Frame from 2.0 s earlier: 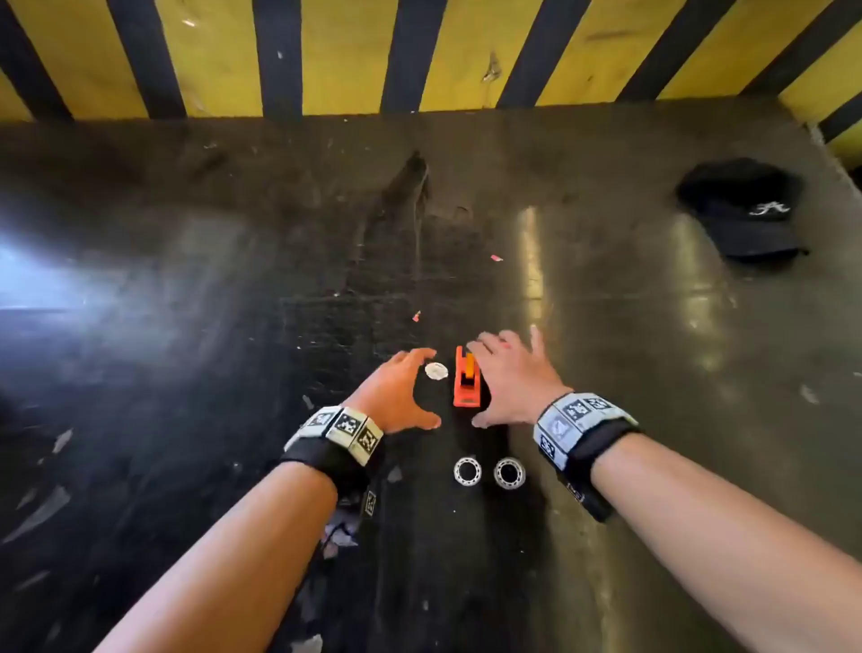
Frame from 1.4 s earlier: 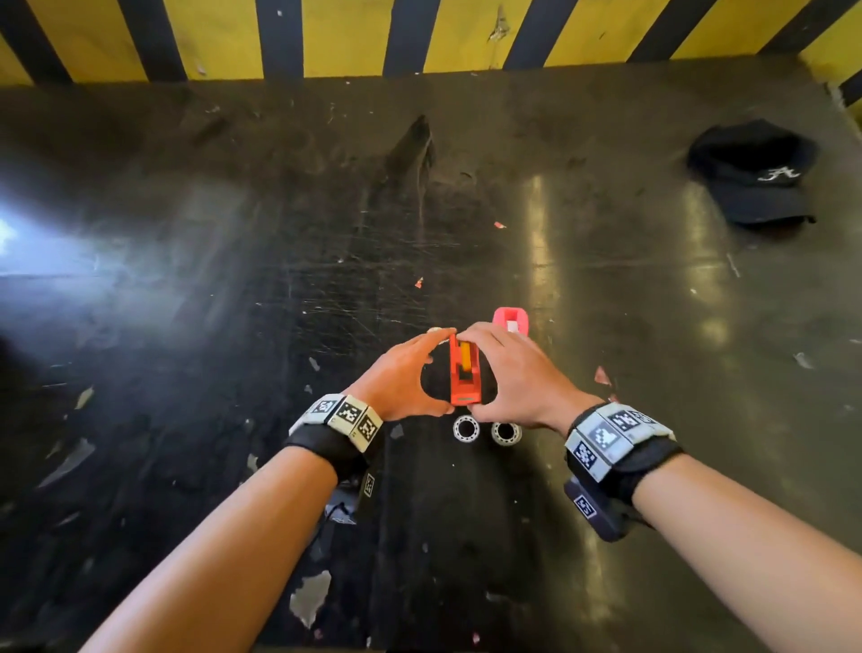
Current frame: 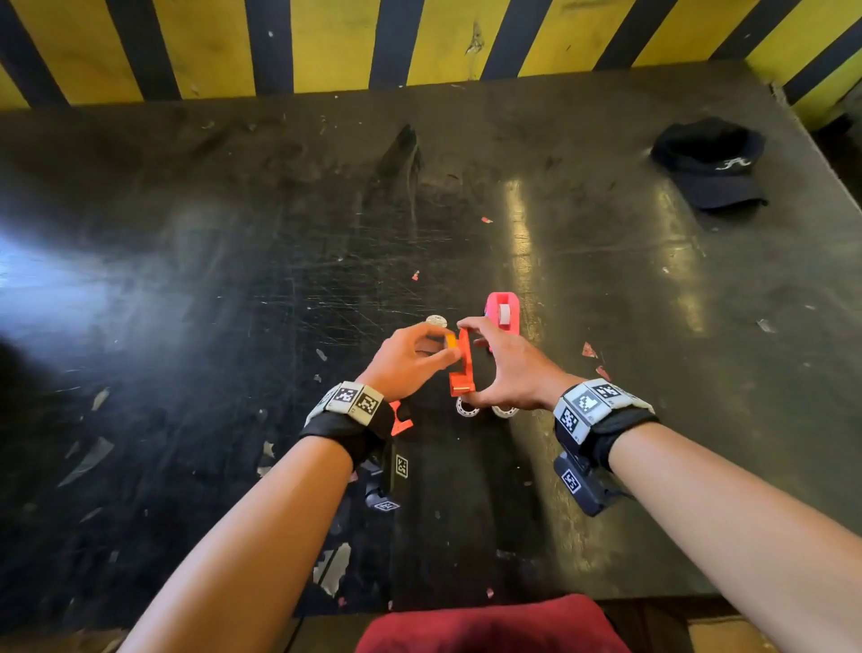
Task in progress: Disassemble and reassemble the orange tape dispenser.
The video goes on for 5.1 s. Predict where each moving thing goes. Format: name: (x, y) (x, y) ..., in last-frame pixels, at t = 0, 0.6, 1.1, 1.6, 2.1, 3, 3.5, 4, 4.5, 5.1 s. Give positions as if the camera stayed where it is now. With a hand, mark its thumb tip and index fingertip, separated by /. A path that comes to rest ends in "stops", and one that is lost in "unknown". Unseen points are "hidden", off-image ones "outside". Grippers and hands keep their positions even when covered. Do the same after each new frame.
orange tape dispenser body: (462, 365) (497, 360) (505, 362) (474, 364) (458, 368) (460, 369) (455, 375) (458, 374) (458, 371) (468, 378)
orange dispenser side cover: (399, 419) (399, 419) (399, 419) (399, 419) (389, 411) (427, 375) (433, 391) (437, 393) (442, 388) (456, 401)
yellow tape roll: (451, 343) (439, 392) (430, 427) stops
white tape roll: (467, 407) (467, 403) (472, 356) (464, 345) (453, 351) (456, 347) (454, 355) (459, 355) (460, 347) (468, 356)
left hand: (458, 355)/(451, 339) (475, 410)/(448, 387) (478, 365)/(470, 347) (463, 359)/(461, 332) (404, 407)/(385, 352) (433, 396)/(439, 327) (441, 406)/(444, 331) (448, 390)/(446, 324) (464, 350)/(465, 333) (467, 368)/(466, 364)
right hand: (463, 400)/(462, 327) (497, 394)/(495, 321) (504, 396)/(503, 324) (473, 397)/(468, 323) (456, 403)/(454, 339) (458, 400)/(461, 335) (450, 408)/(454, 344) (454, 405)/(461, 343) (456, 407)/(469, 335) (461, 411)/(472, 342)

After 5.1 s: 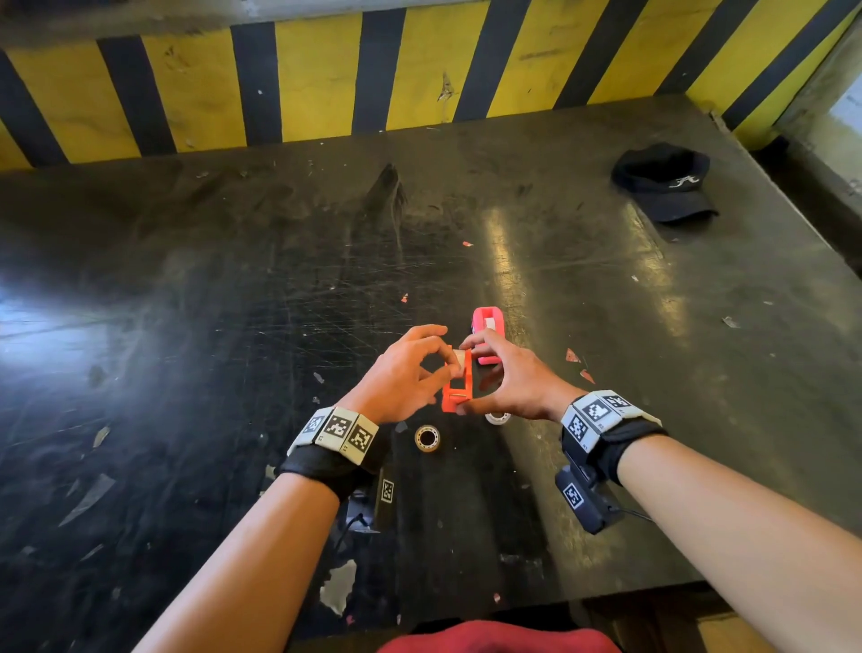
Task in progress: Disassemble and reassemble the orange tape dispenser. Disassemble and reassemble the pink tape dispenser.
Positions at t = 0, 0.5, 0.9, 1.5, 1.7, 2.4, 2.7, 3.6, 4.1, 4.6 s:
orange tape dispenser body: (459, 382) (466, 386) (471, 388) (473, 389) (473, 389) (461, 384) (448, 363) (449, 339) (453, 334) (457, 329)
orange dispenser side cover: (447, 388) (455, 380) hidden hidden hidden (449, 387) (439, 358) (448, 324) hidden hidden
white tape roll: (458, 362) (462, 367) (465, 369) (469, 374) (469, 371) (460, 372) (447, 352) (446, 333) hidden hidden
white tape roll: (490, 324) (490, 324) (490, 324) (490, 324) (490, 324) (490, 324) (490, 324) (490, 325) (489, 323) (469, 317)
left hand: (458, 372)/(456, 369) (462, 397)/(467, 393) (466, 402)/(468, 395) (470, 422)/(472, 413) (470, 402)/(465, 392) (463, 419)/(460, 333) (453, 398)/(443, 321) (453, 373)/(441, 306) (489, 344)/(483, 313) (468, 336)/(466, 312)
right hand: (454, 413)/(461, 349) (460, 413)/(465, 358) (467, 411)/(473, 356) (475, 423)/(474, 362) (474, 424)/(476, 358) (467, 426)/(464, 354) (483, 409)/(478, 332) (493, 364)/(486, 306) (493, 371)/(483, 303) (498, 370)/(492, 303)

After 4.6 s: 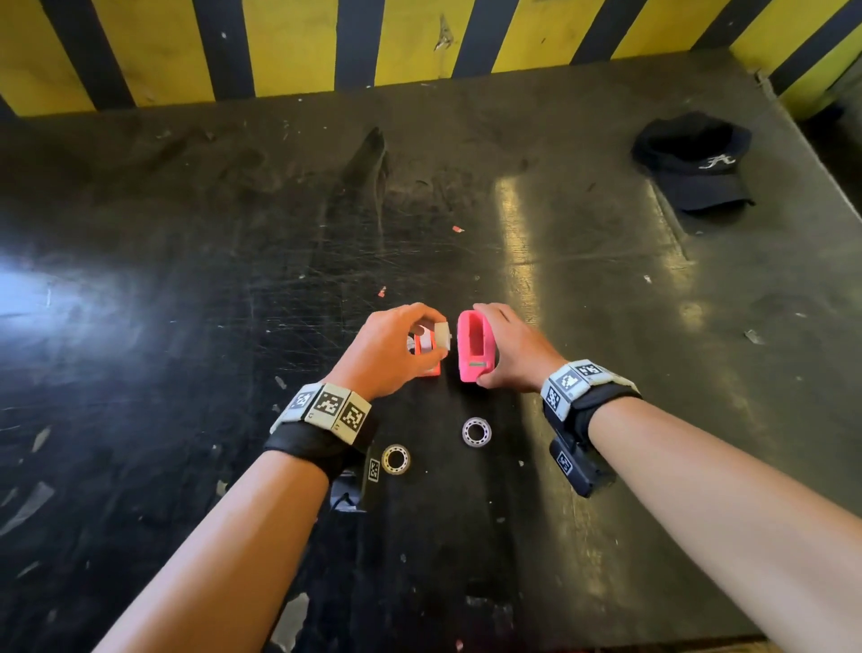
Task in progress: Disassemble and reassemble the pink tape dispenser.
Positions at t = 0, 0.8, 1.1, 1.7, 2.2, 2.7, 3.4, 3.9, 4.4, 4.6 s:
white tape roll: (475, 432) (475, 432) (475, 432) (475, 432) (478, 431) (467, 377) (463, 376) (468, 374) (464, 372) (465, 366)
white tape roll: (442, 337) (434, 354) (438, 360) (435, 442) stops
clear plastic spool: (447, 337) (441, 354) (446, 359) (479, 387) (495, 390) (485, 375) (462, 375) (475, 376) (462, 374) (467, 368)
left hand: (442, 355)/(442, 324) (435, 374)/(434, 341) (438, 379)/(440, 346) (441, 452)/(434, 425) (488, 442)/(475, 408) (466, 402)/(466, 363) (471, 386)/(457, 363) (471, 387)/(468, 360) (477, 387)/(462, 360) (481, 386)/(460, 355)
right hand: (479, 388)/(477, 307) (445, 362)/(448, 355) (447, 366)/(449, 362) (484, 387)/(490, 389) (493, 392)/(504, 397) (485, 380)/(489, 384) (469, 382)/(469, 382) (469, 379)/(473, 379) (482, 368)/(476, 371) (473, 365)/(471, 364)

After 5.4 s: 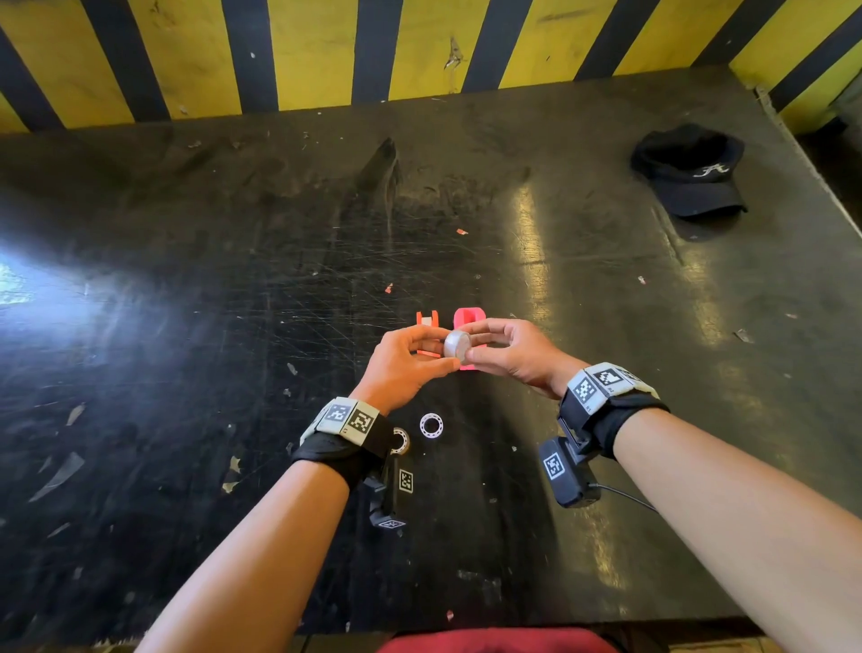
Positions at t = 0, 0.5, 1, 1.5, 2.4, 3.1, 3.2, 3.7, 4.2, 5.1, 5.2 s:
pink tape dispenser: (470, 337) (470, 337) (470, 337) (470, 336) (462, 340) (461, 337) (460, 342) (461, 349) (463, 350) stops
white tape roll: (457, 346) (462, 344) (462, 334) (447, 335) (464, 326) (465, 325) (463, 330) (462, 336) stops
left hand: (459, 364)/(454, 337) (461, 361)/(455, 324) (461, 354)/(458, 321) (445, 352)/(442, 319) (465, 340)/(457, 304) (462, 342)/(459, 303) (462, 346)/(459, 307) (463, 353)/(453, 312) (461, 324)/(460, 320) (459, 344)/(456, 340) (459, 355)/(457, 351)
right hand: (464, 358)/(456, 337) (467, 359)/(459, 335) (484, 357)/(472, 326) (472, 376)/(472, 307) (462, 381)/(469, 298) (457, 380)/(469, 300) (458, 383)/(468, 302) (459, 389)/(468, 321) (463, 394)/(469, 320) (459, 395)/(468, 328) (458, 395)/(467, 328)

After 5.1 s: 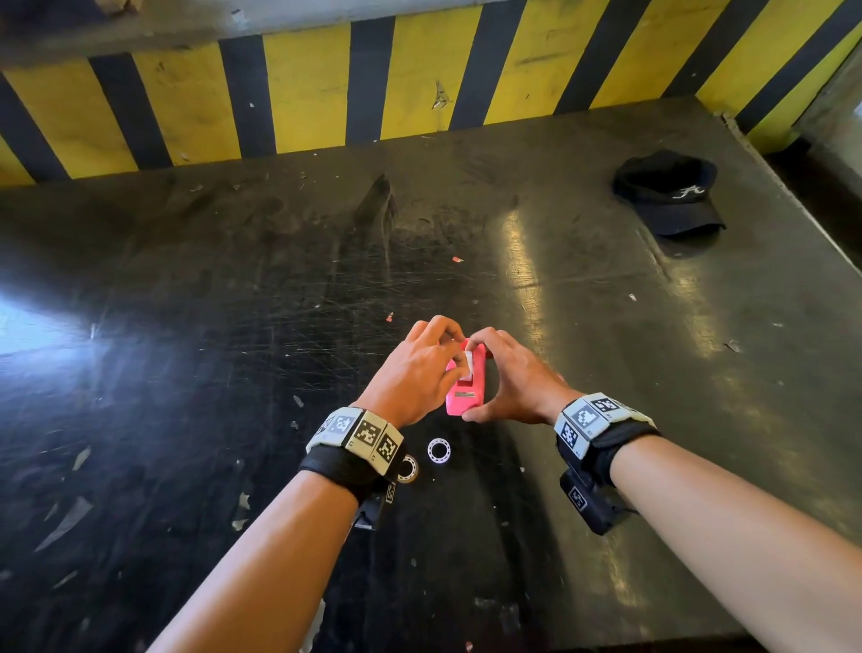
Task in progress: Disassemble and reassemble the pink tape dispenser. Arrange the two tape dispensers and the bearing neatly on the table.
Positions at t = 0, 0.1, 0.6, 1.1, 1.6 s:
pink tape dispenser: (466, 378) (467, 380) (468, 374) (470, 358) (474, 360)
left hand: (463, 369)/(460, 365) (464, 379)/(461, 375) (462, 414)/(465, 409) (407, 440)/(414, 423) (407, 488)/(411, 438)
right hand: (466, 419)/(471, 352) (465, 418)/(469, 352) (463, 417)/(472, 355) (475, 396)/(472, 339) (479, 400)/(478, 335)

